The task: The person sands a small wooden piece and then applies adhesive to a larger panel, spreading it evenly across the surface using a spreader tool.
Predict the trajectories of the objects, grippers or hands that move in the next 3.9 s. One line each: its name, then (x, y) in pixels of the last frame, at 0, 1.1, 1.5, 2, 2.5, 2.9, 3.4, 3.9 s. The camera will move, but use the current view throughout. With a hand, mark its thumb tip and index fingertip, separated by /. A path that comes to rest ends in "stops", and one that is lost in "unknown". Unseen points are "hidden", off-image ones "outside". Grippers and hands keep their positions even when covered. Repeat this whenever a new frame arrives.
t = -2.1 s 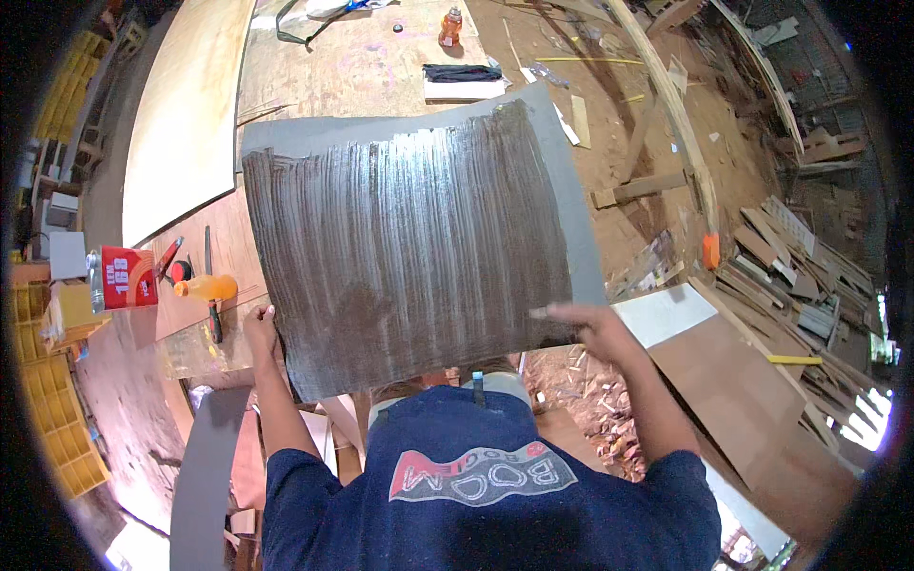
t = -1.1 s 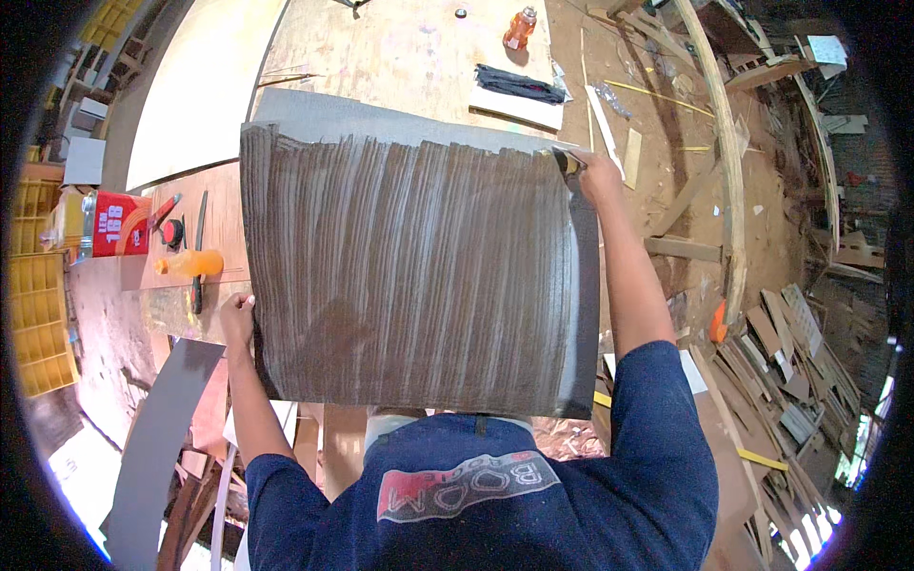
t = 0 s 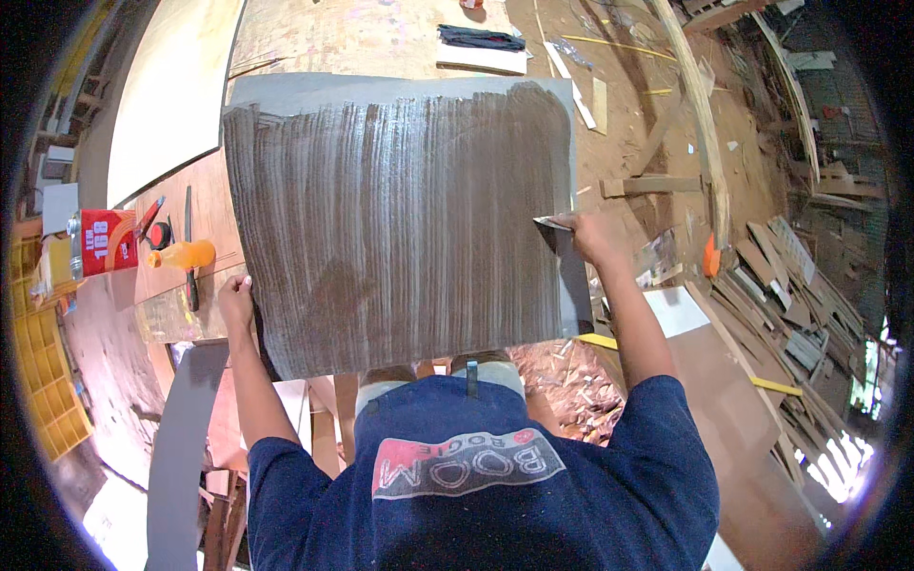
small flat brown spreader: (554, 221) (555, 224) (546, 103) (558, 183) (567, 275) (569, 311) (571, 373) (499, 175)
right hand: (576, 229)/(557, 220) (582, 242)/(557, 223) (571, 113)/(551, 99) (584, 193)/(564, 185) (580, 286)/(569, 271) (587, 322)/(571, 307) (584, 381)/(570, 373) (537, 205)/(510, 177)

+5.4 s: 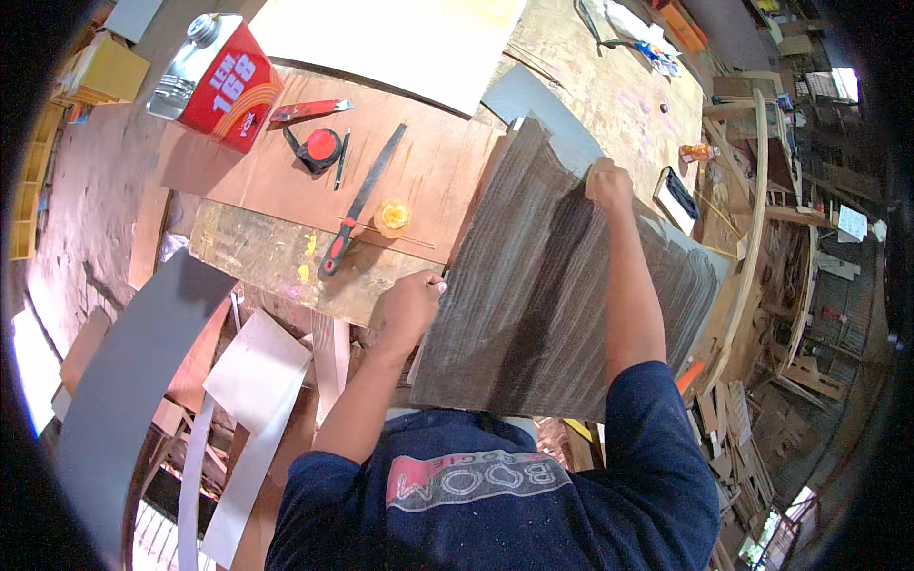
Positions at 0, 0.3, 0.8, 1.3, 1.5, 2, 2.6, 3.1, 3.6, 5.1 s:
dark glue-coated laminate sheet: (550, 278) (547, 281) (548, 285) (554, 281) (558, 281) (556, 280) (549, 283) (547, 283) (565, 295) (574, 300)
small flat brown spreader: (593, 171) (555, 140) (566, 127) (609, 206) (641, 214) (580, 184) (653, 233) (669, 247) (667, 241) (600, 402)
left hand: (443, 286)/(438, 284) (444, 285)/(440, 283) (439, 285)/(437, 284) (433, 284)/(429, 282) (432, 283)/(426, 282) (426, 280)/(420, 279) (411, 278)/(404, 274) (395, 280)/(388, 274) (420, 303)/(406, 295) (582, 400)/(582, 400)
right hand: (595, 175)/(598, 182) (557, 141)/(562, 137) (571, 144)/(574, 128) (625, 222)/(614, 202) (655, 223)/(644, 207) (595, 181)/(582, 181) (666, 235)/(656, 232) (679, 249)/(670, 246) (684, 250)/(672, 242) (616, 410)/(604, 403)

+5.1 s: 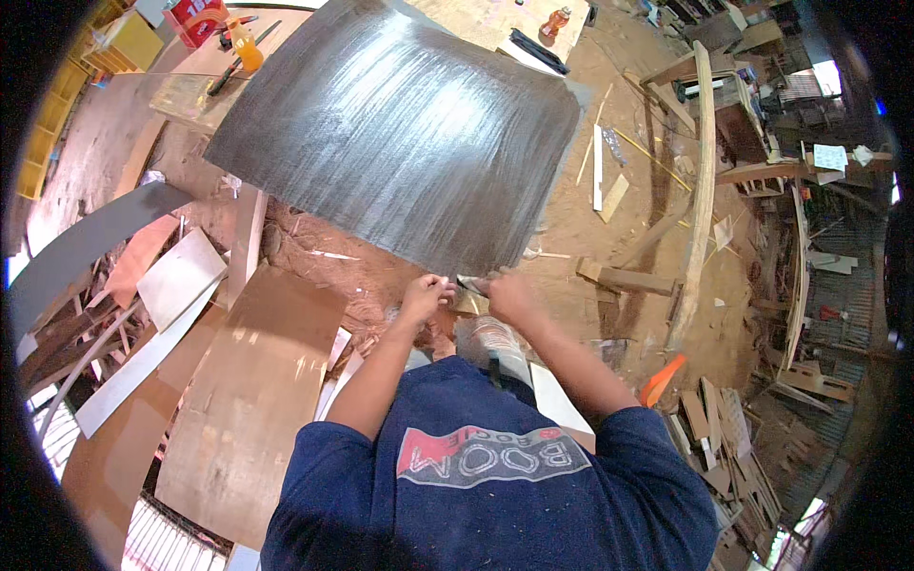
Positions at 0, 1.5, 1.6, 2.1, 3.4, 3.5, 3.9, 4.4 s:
dark glue-coated laminate sheet: (407, 128) (409, 136) (412, 135) (417, 145) (417, 153) (417, 152) (419, 150) (409, 161)
small flat brown spreader: (473, 284) (537, 89) (562, 101) (479, 58) (582, 90) (564, 88) (590, 128) (559, 117)
left hand: (446, 278)/(450, 283) (558, 181)/(559, 179) (556, 185)/(558, 183) (557, 180)/(557, 178) (545, 186)/(546, 186) (545, 185)/(547, 185) stops
right hand: (498, 299)/(482, 290) (554, 99)/(549, 96) (572, 101)/(568, 99) (497, 49)/(479, 55) (595, 101)/(585, 90) (579, 102)/(566, 86) (599, 133)/(590, 125) (566, 120)/(554, 115)

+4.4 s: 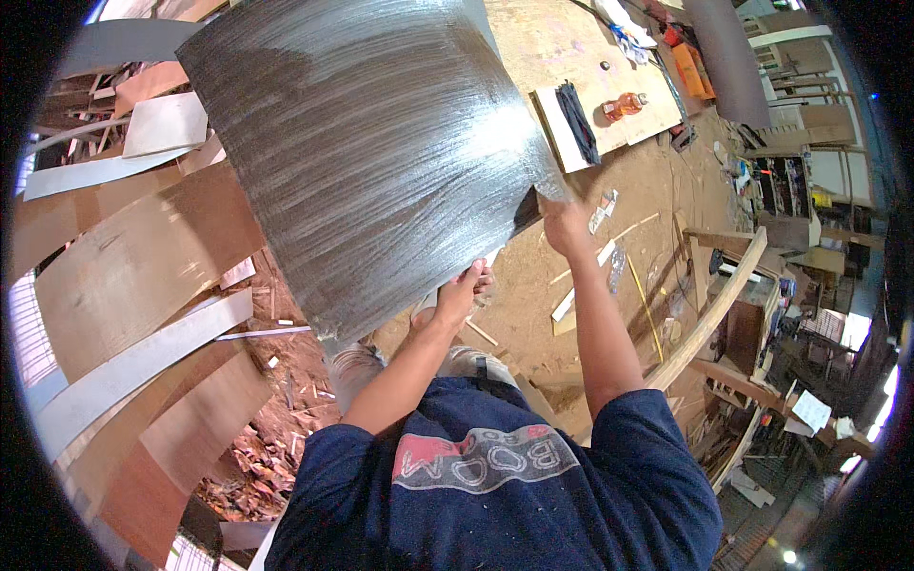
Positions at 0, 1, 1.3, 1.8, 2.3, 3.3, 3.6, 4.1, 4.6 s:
dark glue-coated laminate sheet: (371, 150) (372, 142) (371, 139) (378, 125) (382, 105) (382, 105) (382, 105) (382, 105) (391, 107)
small flat brown spreader: (547, 203) (393, 291) (358, 317) (355, 358) (595, 391) (318, 170) (273, 154) outside outside
left hand: (482, 264)/(489, 265) (313, 299)/(318, 295) (317, 293)/(323, 291) (315, 293)/(320, 301) (305, 278)/(301, 260) (251, 221)/(277, 206) (240, 195)/(262, 190) outside outside
right hand: (552, 211)/(545, 198) (404, 312)/(397, 297) (370, 339)/(366, 324) (363, 387)/(353, 373) (577, 412)/(600, 387) (309, 216)/(336, 208) (271, 184)/(299, 170) (600, 544)/(709, 364) (452, 270)/(464, 278)

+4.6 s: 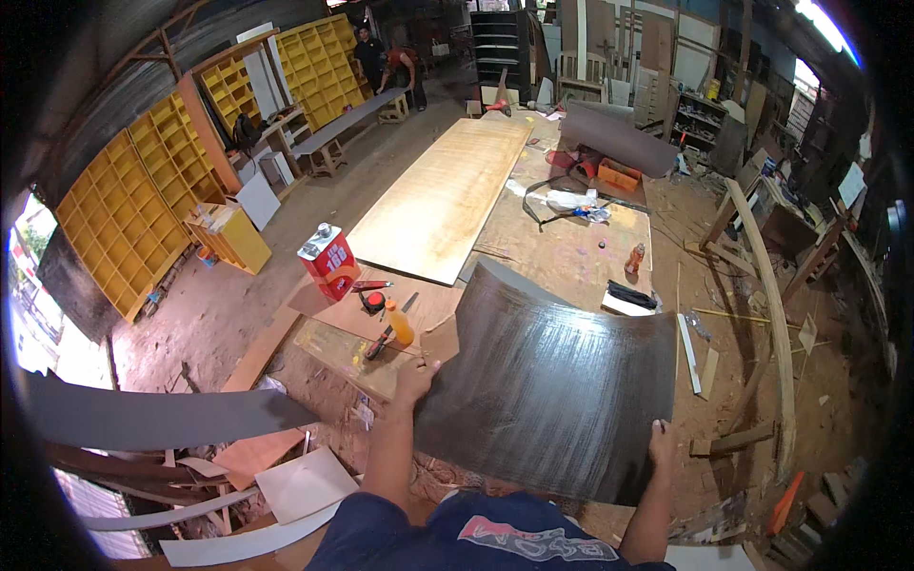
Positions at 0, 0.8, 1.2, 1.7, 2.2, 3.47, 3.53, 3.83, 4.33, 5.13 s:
dark glue-coated laminate sheet: (550, 385) (554, 390) (552, 386) (551, 384) (556, 396) (710, 426) (716, 427) (741, 416) (766, 378) (698, 239)
small flat brown spreader: (440, 341) (441, 337) (442, 338) (441, 342) (440, 352) (606, 356) (616, 356) (657, 356) (708, 325) (604, 250)
left hand: (437, 362)/(431, 362) (441, 360)/(437, 361) (443, 361)/(438, 363) (442, 362)/(443, 365) (440, 374)/(434, 379) (606, 386)/(600, 385) (614, 387)/(609, 386) (659, 384)/(651, 382) (710, 350)/(702, 351) (619, 272)/(614, 276)
right hand: (657, 421)/(662, 420) (673, 420)/(671, 424) (671, 417)/(661, 411) (664, 429)/(651, 417) (672, 433)/(651, 419) (790, 494)/(778, 473) (794, 489)/(781, 469) (810, 467)/(796, 451) (828, 420)/(813, 405) (776, 234)/(756, 230)

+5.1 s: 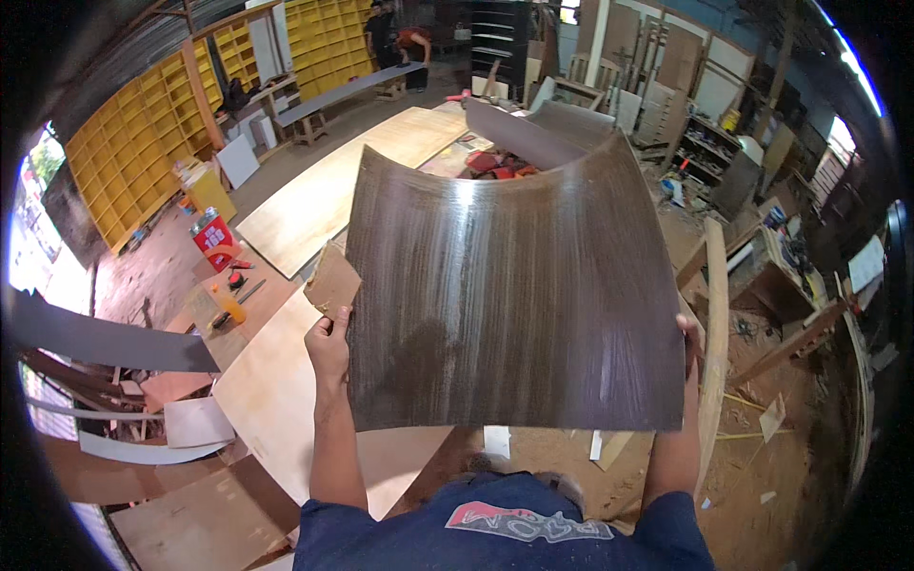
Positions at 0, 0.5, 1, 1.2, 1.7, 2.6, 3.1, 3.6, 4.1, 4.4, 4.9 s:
dark glue-coated laminate sheet: (511, 293) (417, 235) (421, 217) (427, 214) (445, 217) (445, 231) stops
small flat brown spreader: (331, 281) (274, 270) (313, 248) (326, 243) (349, 251) (355, 272) (395, 287) (388, 399) (335, 456) (305, 482) (421, 408)
left hand: (341, 312)/(346, 314) (296, 287)/(296, 291) (327, 262)/(330, 269) (342, 256)/(345, 264) (365, 263)/(367, 271) (370, 285)/(370, 289) (412, 307)/(411, 310) (409, 423)/(408, 419) (360, 479)/(369, 472) (343, 511)/(347, 508) (253, 412)/(226, 396)
right hand: (681, 316)/(650, 300) (539, 172)/(520, 183) (484, 147)/(475, 159) (486, 147)/(478, 159) (506, 155)/(499, 164) (530, 161)/(523, 142) (497, 201)/(494, 182) (440, 287)/(446, 245) (359, 463)/(353, 455) (317, 479)/(330, 490) (431, 418)/(431, 425)

